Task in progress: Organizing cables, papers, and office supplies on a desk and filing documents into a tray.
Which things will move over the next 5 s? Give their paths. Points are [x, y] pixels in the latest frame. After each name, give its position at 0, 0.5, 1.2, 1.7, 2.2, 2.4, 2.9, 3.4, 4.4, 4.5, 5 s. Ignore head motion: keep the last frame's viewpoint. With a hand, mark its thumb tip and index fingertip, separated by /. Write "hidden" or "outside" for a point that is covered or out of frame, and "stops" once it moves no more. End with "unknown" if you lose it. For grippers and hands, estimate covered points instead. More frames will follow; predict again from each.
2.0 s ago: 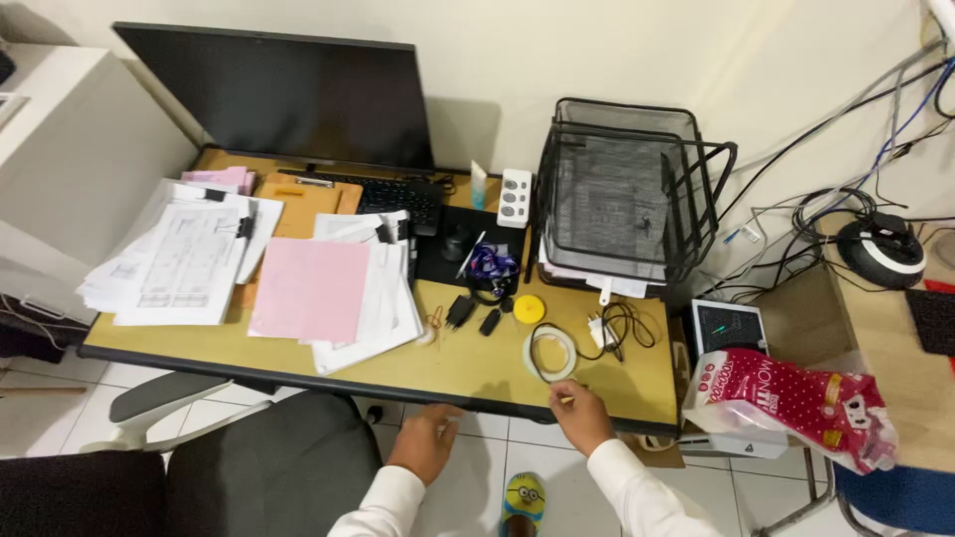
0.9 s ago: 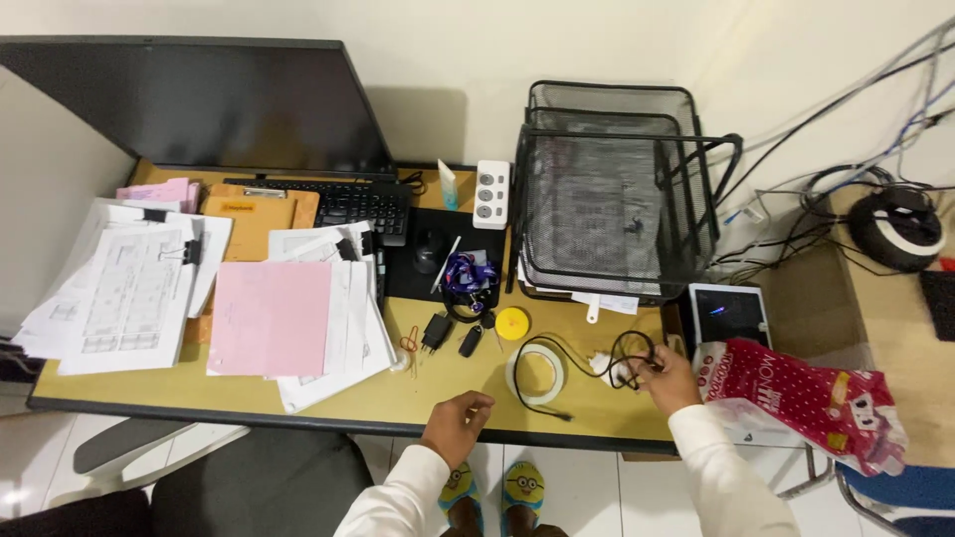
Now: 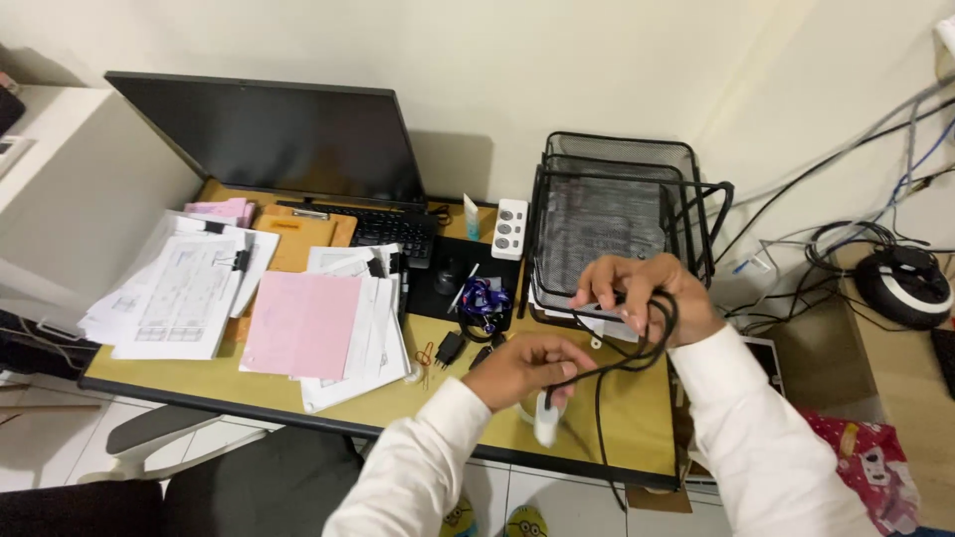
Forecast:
white charger with black cable: [604, 367] [533, 355] [443, 336] [409, 371] [371, 400] [294, 398] [315, 400] [278, 477] [261, 453] stops
left hand: [573, 376]/[592, 375] [510, 379]/[519, 386] [419, 351]/[431, 368] [386, 335]/[407, 360] [336, 381]/[354, 399] [254, 374]/[281, 393] [179, 446]/[200, 476] [107, 488]/[202, 481] [155, 475]/[187, 502] [141, 459]/[175, 479] [199, 436]/[233, 456]
right hand: [642, 331]/[641, 330] [624, 245]/[604, 225] [611, 270]/[599, 276] [453, 410]/[438, 376] [414, 398]/[395, 404] [548, 337]/[539, 323] [710, 525]/[726, 535] [372, 529]/[356, 530] [414, 437]/[408, 416] [415, 467]/[414, 443] outside

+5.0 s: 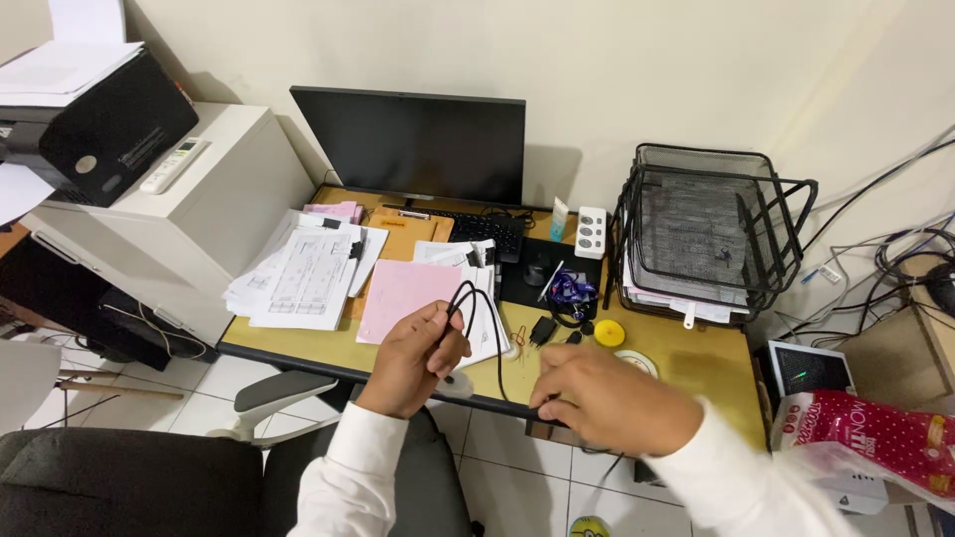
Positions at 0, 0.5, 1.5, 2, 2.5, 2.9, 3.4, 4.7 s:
white charger with black cable: [466, 328] [512, 365] [499, 352] [494, 357] [490, 383] [431, 318] [499, 381] [458, 323]
left hand: [436, 307]/[457, 326] [489, 323]/[503, 349] [463, 334]/[488, 346] [457, 334]/[475, 358] [469, 360]/[476, 385] [412, 307]/[433, 317] [462, 339]/[479, 362] [417, 316]/[437, 337]
right hand: [541, 406]/[535, 396] [515, 338]/[548, 314] [533, 361]/[525, 323] [539, 315]/[534, 326] [642, 263]/[630, 257] [531, 371]/[536, 387] [500, 328]/[500, 325] [538, 373]/[523, 355]

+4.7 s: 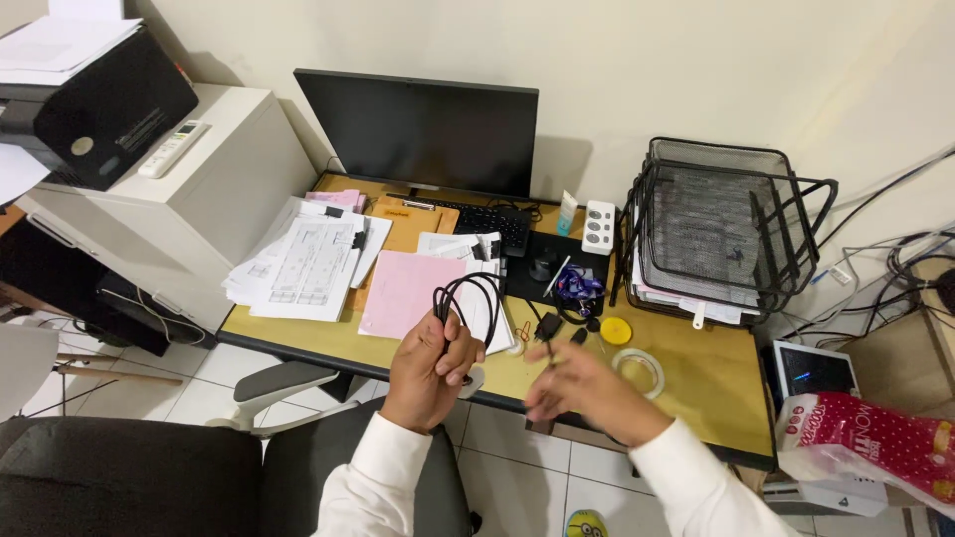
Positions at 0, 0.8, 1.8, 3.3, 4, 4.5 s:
white charger with black cable: [467, 322] [512, 353] [479, 340] [524, 342] [488, 331] [522, 352]
left hand: [426, 315]/[446, 337] [473, 314]/[482, 338] [443, 306]/[454, 328] [480, 327]/[503, 339] [443, 321]/[460, 326] [495, 349]/[512, 339]
right hand: [547, 374]/[532, 356] [546, 349]/[511, 342] [583, 335]/[578, 345] [543, 373]/[539, 375] [515, 420]/[514, 389] [550, 360]/[549, 307]

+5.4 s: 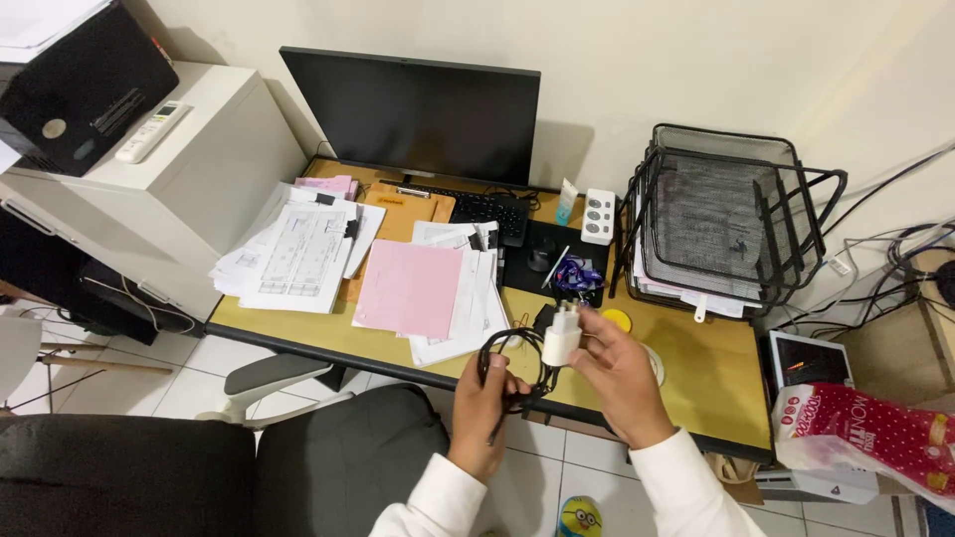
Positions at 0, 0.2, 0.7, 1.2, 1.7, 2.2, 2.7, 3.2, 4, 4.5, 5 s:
white charger with black cable: [531, 359] [528, 362] [597, 375] [598, 375] [588, 392] [663, 396] [718, 366] [715, 371] [695, 361] [704, 362] [714, 361]
left hand: [497, 355]/[510, 363] [495, 357]/[509, 356] [561, 407]/[549, 371] [528, 357]/[543, 360] [563, 398]/[585, 389] [574, 385]/[587, 389] [627, 370]/[632, 371] [620, 362]/[625, 358] [589, 389]/[592, 390] [597, 392]/[601, 393] [573, 386]/[579, 383]
right hand: [569, 356]/[580, 304] [551, 364]/[554, 329] [617, 371]/[612, 361] [636, 382]/[619, 363] [616, 381]/[596, 367] [680, 396]/[673, 392] [728, 358]/[731, 355] [724, 362]/[734, 352] [718, 362]/[750, 344] [722, 365]/[725, 344] [729, 346]/[734, 331]

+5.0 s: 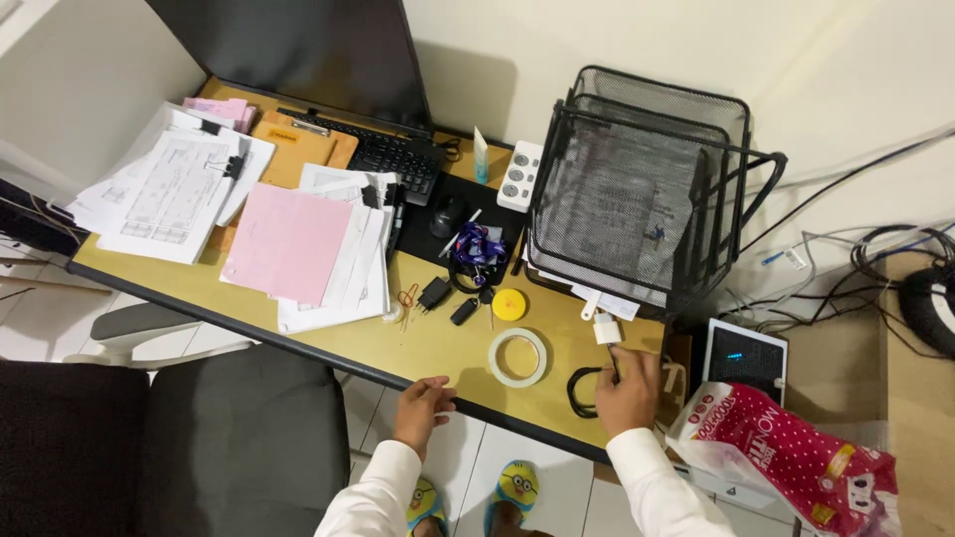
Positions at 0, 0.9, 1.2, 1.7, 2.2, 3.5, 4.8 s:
pink and white stapled papers: [289, 243] [289, 243] [285, 248] [283, 238] [259, 252] [516, 273] [516, 283]
left hand: [438, 387]/[449, 382] [228, 317]/[234, 312] [239, 294]/[254, 293] [247, 263]/[248, 267] [184, 251]/[189, 244] [443, 229]/[459, 232] [438, 220]/[448, 218]
right hand: [606, 366]/[616, 350] [306, 268]/[305, 258] [298, 271]/[293, 251] [308, 267]/[303, 249] [292, 195]/[300, 197] [591, 278]/[601, 268] [633, 287]/[601, 273]

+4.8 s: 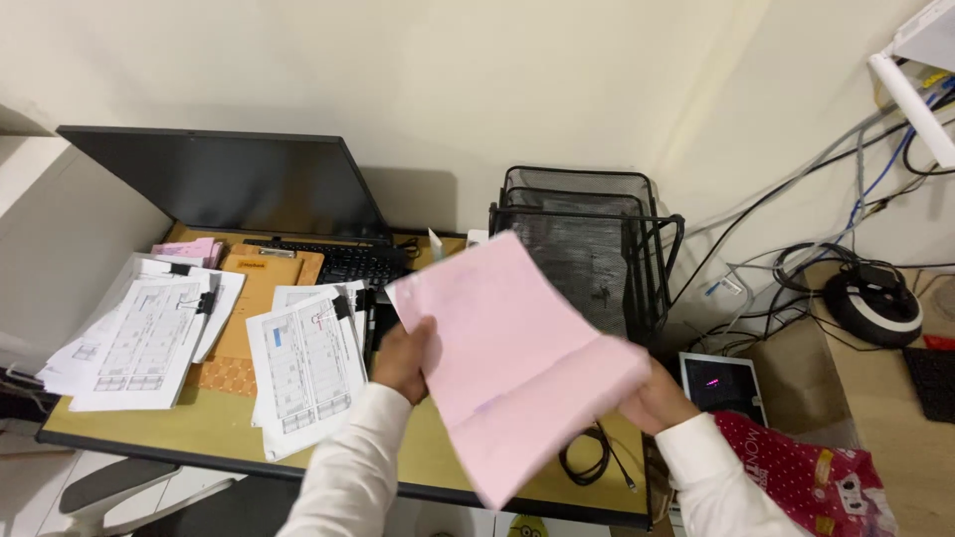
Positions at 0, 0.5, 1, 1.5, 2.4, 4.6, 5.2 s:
pink and white stapled papers: [510, 362] [522, 382] [567, 364] [578, 265] [586, 240] [550, 267] [550, 267]
dark gray office chair: [246, 515] [246, 515] [246, 515] [246, 515] [246, 515] hidden outside
left hand: [428, 321]/[436, 315] [451, 341]/[462, 338] [499, 303]/[509, 305] [496, 319]/[501, 318] [520, 314]/[511, 299] unknown
right hand: [617, 351]/[586, 341] [626, 359]/[602, 346] [614, 364]/[619, 336] [618, 271]/[634, 248] [563, 309]/[565, 265] outside/[286, 532] [336, 496]/[333, 470]

